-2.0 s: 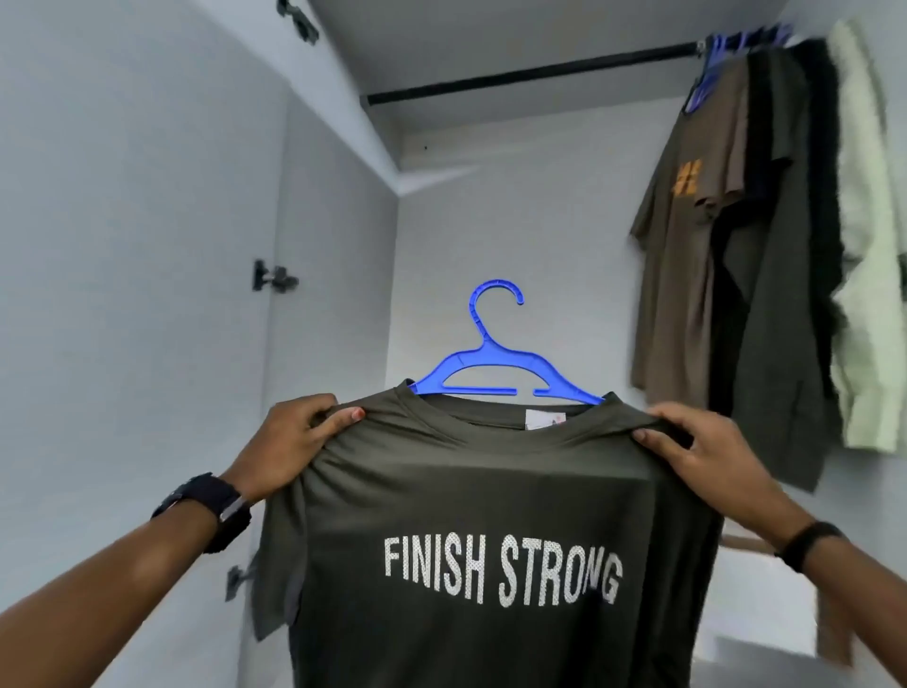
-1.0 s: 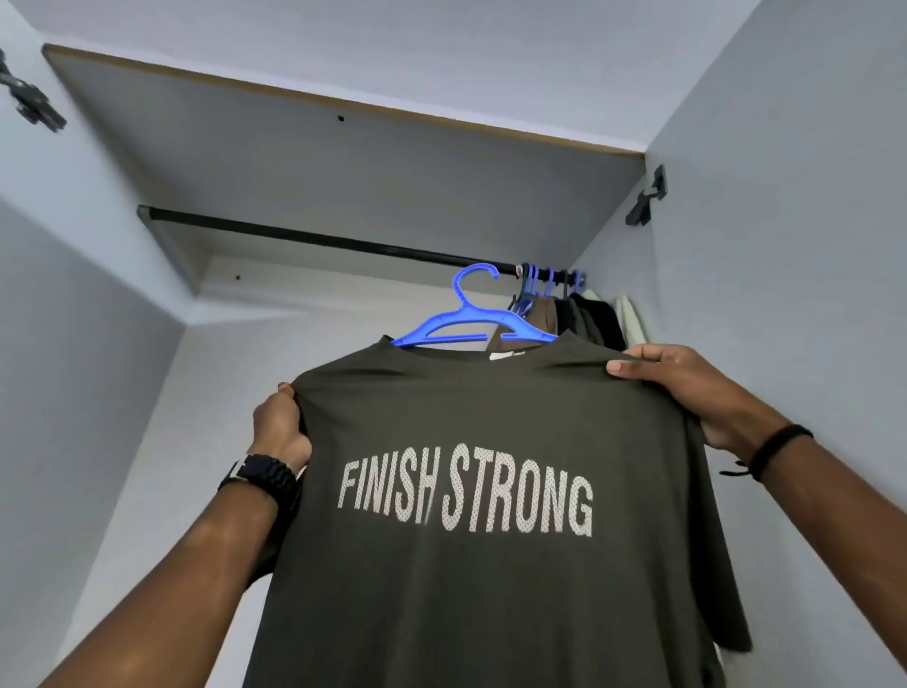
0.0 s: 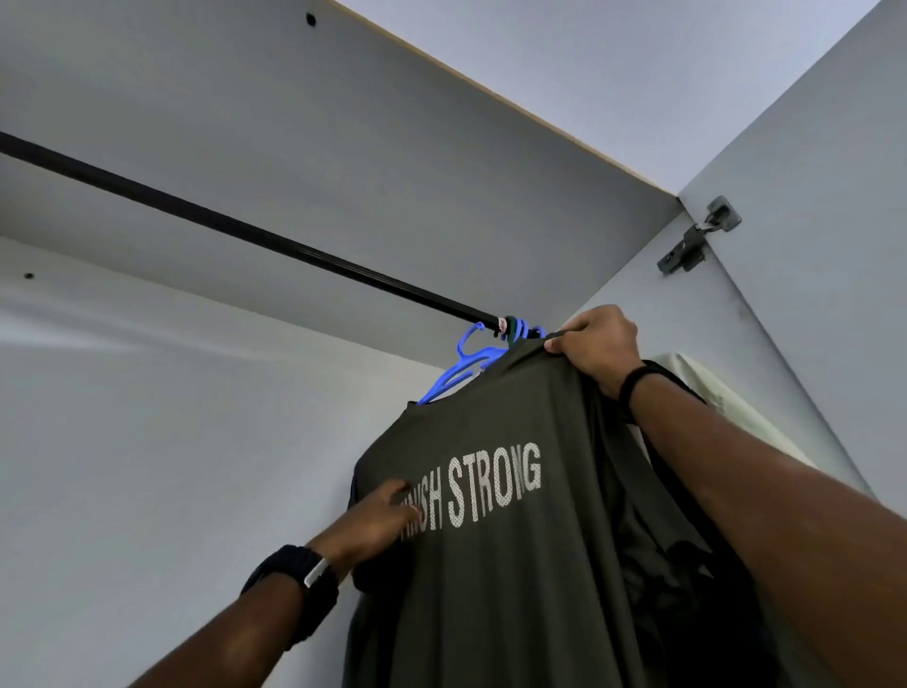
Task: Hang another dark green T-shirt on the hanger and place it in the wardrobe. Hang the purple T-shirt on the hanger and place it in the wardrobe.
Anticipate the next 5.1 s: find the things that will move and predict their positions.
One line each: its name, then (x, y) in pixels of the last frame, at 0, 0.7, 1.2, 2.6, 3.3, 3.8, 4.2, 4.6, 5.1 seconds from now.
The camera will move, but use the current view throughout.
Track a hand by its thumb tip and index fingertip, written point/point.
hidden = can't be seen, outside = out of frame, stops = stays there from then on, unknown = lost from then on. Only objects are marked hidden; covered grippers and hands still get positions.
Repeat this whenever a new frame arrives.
dark green FINISH STRONG T-shirt: (489, 532) (477, 520) (500, 558) outside hidden hidden hidden hidden hidden
blue plastic hanger: (468, 362) (480, 349) (508, 364) hidden hidden hidden hidden hidden hidden
left hand: (416, 504)/(419, 481) (544, 477)/(528, 441) (521, 522)/(544, 454) unknown
right hand: (548, 338)/(554, 338) (538, 332)/(542, 329) (575, 364)/(588, 348) unknown

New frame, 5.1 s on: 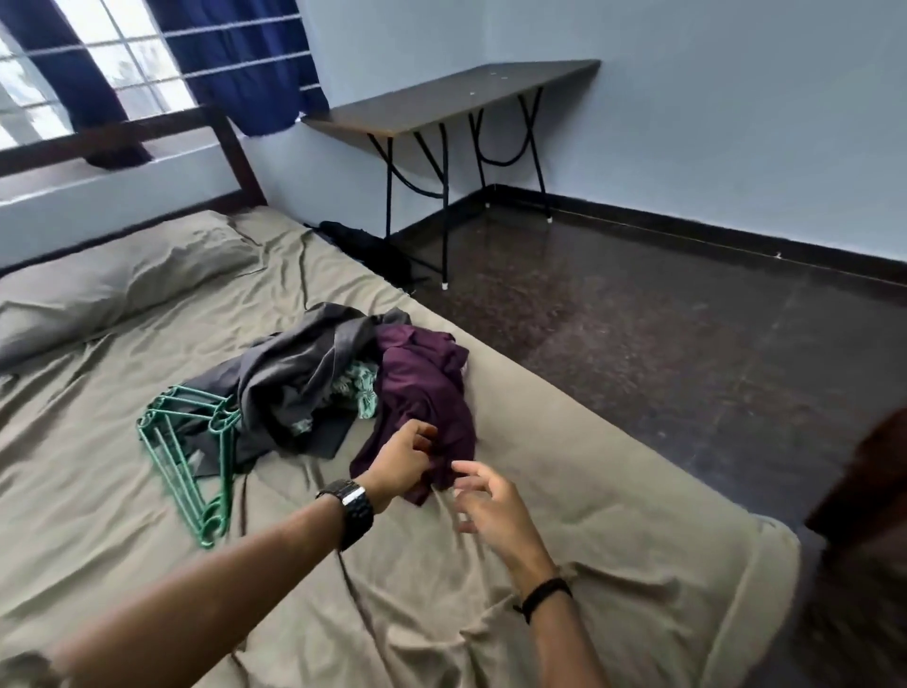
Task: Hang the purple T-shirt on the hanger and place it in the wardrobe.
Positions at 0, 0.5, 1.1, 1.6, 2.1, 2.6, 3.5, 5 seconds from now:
purple T-shirt with tree print: (421, 397) (416, 405) (410, 476) (415, 523) (466, 544) (456, 537) (455, 545) (475, 591)
left hand: (425, 463)/(436, 438) (401, 460)/(408, 425) (397, 492)/(399, 476) (404, 505)/(416, 490) (418, 475)/(399, 444) (421, 483)/(423, 465) (441, 488)/(456, 462) (443, 500)/(464, 506)
right hand: (457, 491)/(449, 464) (437, 493)/(433, 468) (444, 507)/(428, 502) (455, 495)/(466, 471) (548, 561)/(528, 533) (490, 554)/(485, 524) (471, 540)/(469, 518) (531, 553)/(557, 543)

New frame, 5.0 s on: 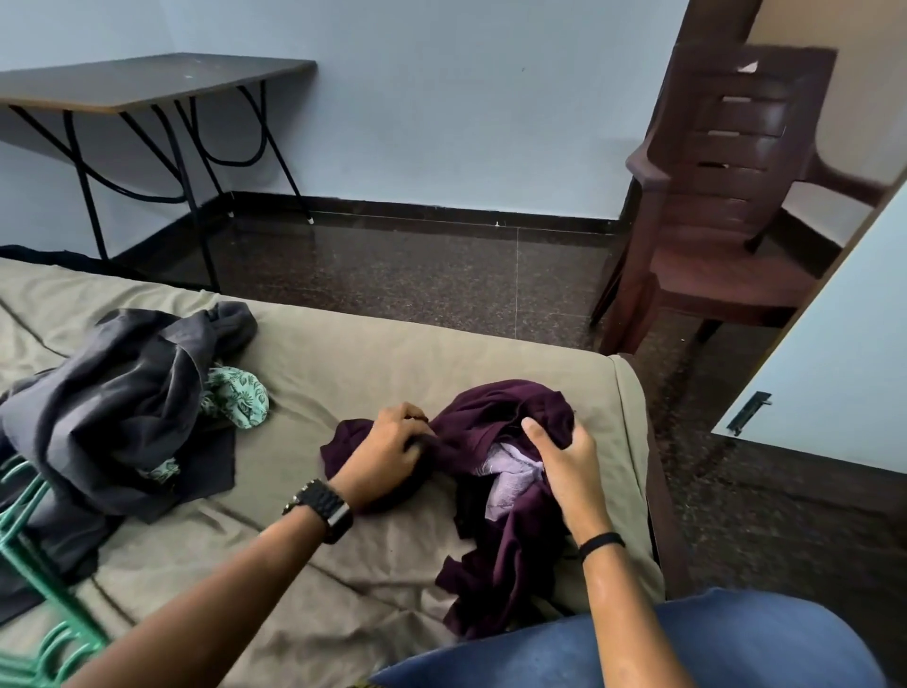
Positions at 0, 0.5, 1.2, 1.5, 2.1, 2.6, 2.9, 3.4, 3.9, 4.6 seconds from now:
purple T-shirt with tree print: (493, 482) (493, 384) outside hidden (456, 320) (459, 499) (464, 511) (455, 502) stops
left hand: (410, 440)/(431, 435) (439, 204)/(426, 222) outside unknown
right hand: (526, 418)/(535, 405) (585, 307)/(585, 317) unknown

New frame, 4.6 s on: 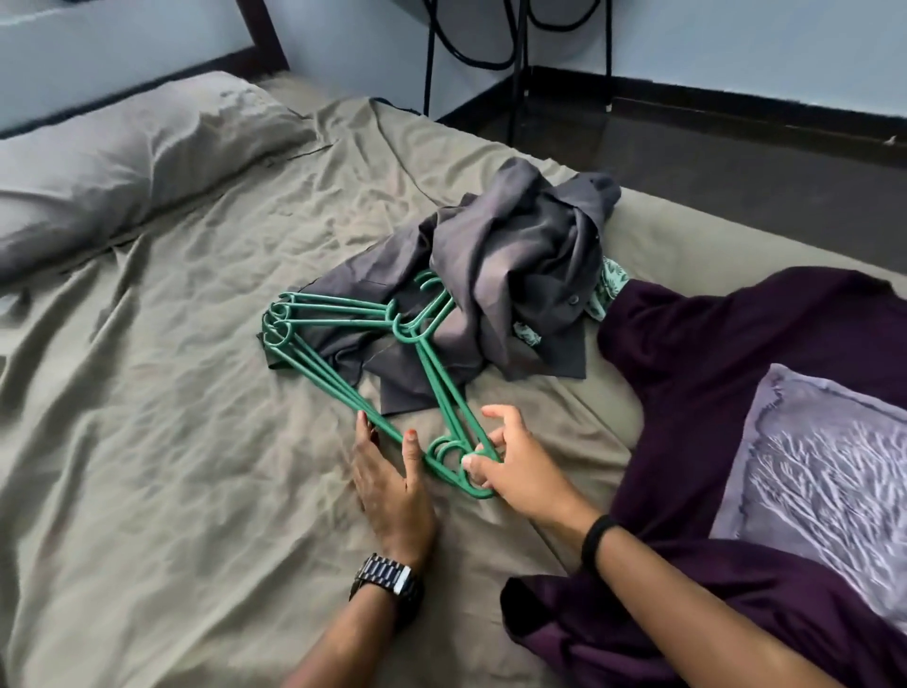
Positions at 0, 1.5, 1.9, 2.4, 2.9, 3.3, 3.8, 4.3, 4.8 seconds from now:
purple T-shirt with tree print: (794, 489) (794, 489) (819, 493) (837, 496) (859, 476) (873, 468) (878, 471) (853, 476) (886, 464)
green plastic hanger: (414, 333) outside outside outside outside outside outside outside outside
left hand: (412, 431)/(362, 408) outside (885, 307)/(837, 299) (885, 277)/(872, 280) outside/(884, 285) outside outside (904, 217)/outside outside
right hand: (465, 452)/(474, 415) outside outside outside outside outside outside outside outside

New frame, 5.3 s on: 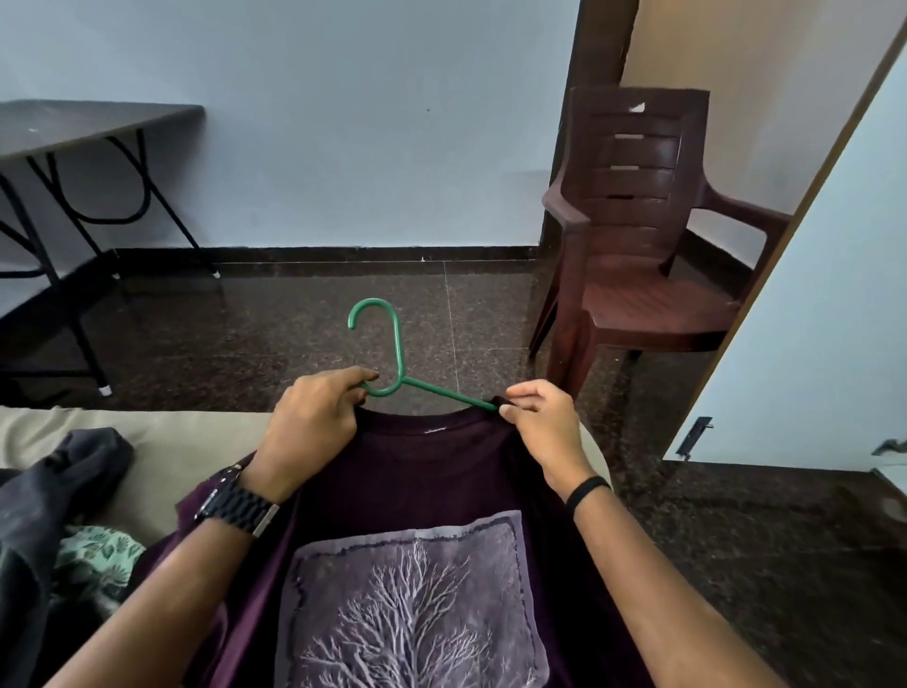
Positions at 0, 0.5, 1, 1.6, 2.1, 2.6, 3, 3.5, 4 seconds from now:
purple T-shirt with tree print: (411, 582) (416, 553) (390, 418) (474, 303) (461, 322) (484, 337) (481, 357) (470, 298) (617, 169)
green plastic hanger: (383, 393) (409, 337) (347, 72) outside outside outside outside outside outside
left hand: (353, 390)/(376, 370) (368, 333)/(400, 321) (293, 81)/(331, 39) (268, 63)/(281, 87) outside outside/(302, 2) (294, 4)/(296, 15) outside outside
right hand: (502, 407)/(505, 394) (496, 371)/(496, 353) (622, 125)/(619, 105) outside outside outside outside outside outside

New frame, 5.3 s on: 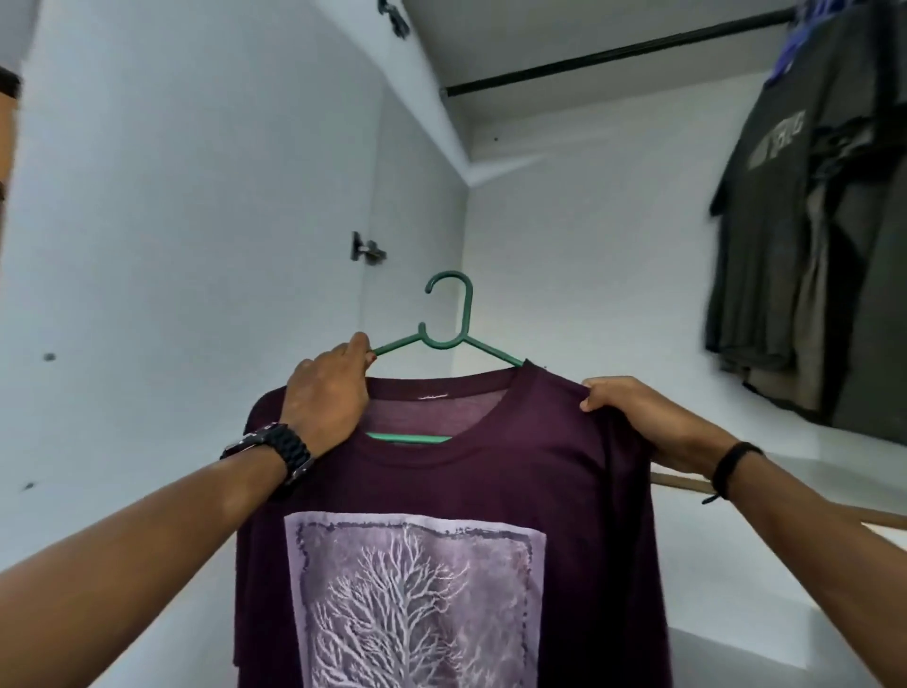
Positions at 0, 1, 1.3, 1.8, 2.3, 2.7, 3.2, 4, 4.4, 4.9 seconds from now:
purple T-shirt with tree print: (432, 553) (686, 206) (688, 220) (712, 215) (753, 197) (763, 190) (754, 193) (753, 180) (737, 171) (737, 171)
green plastic hanger: (445, 345) (707, 8) (694, 58) (733, 66) (770, 60) (776, 54) (774, 62) (749, 61) (749, 61) hidden
left hand: (362, 349)/(359, 360) (629, 43)/(620, 57) (650, 89)/(635, 102) (743, 131)/(725, 127) (792, 126)/(784, 118) (797, 99)/(792, 97) (786, 119)/(783, 105) (767, 157)/(778, 161) (739, 211)/(751, 202) (639, 366)/(643, 348)
right hand: (580, 408)/(579, 406) outside (805, 30)/(795, 37) (801, 48)/(800, 61) (814, 44)/(819, 42) (822, 40)/(819, 45) (806, 45)/(810, 39) (795, 152)/(792, 145) (754, 213)/(753, 205) (648, 364)/(640, 358)

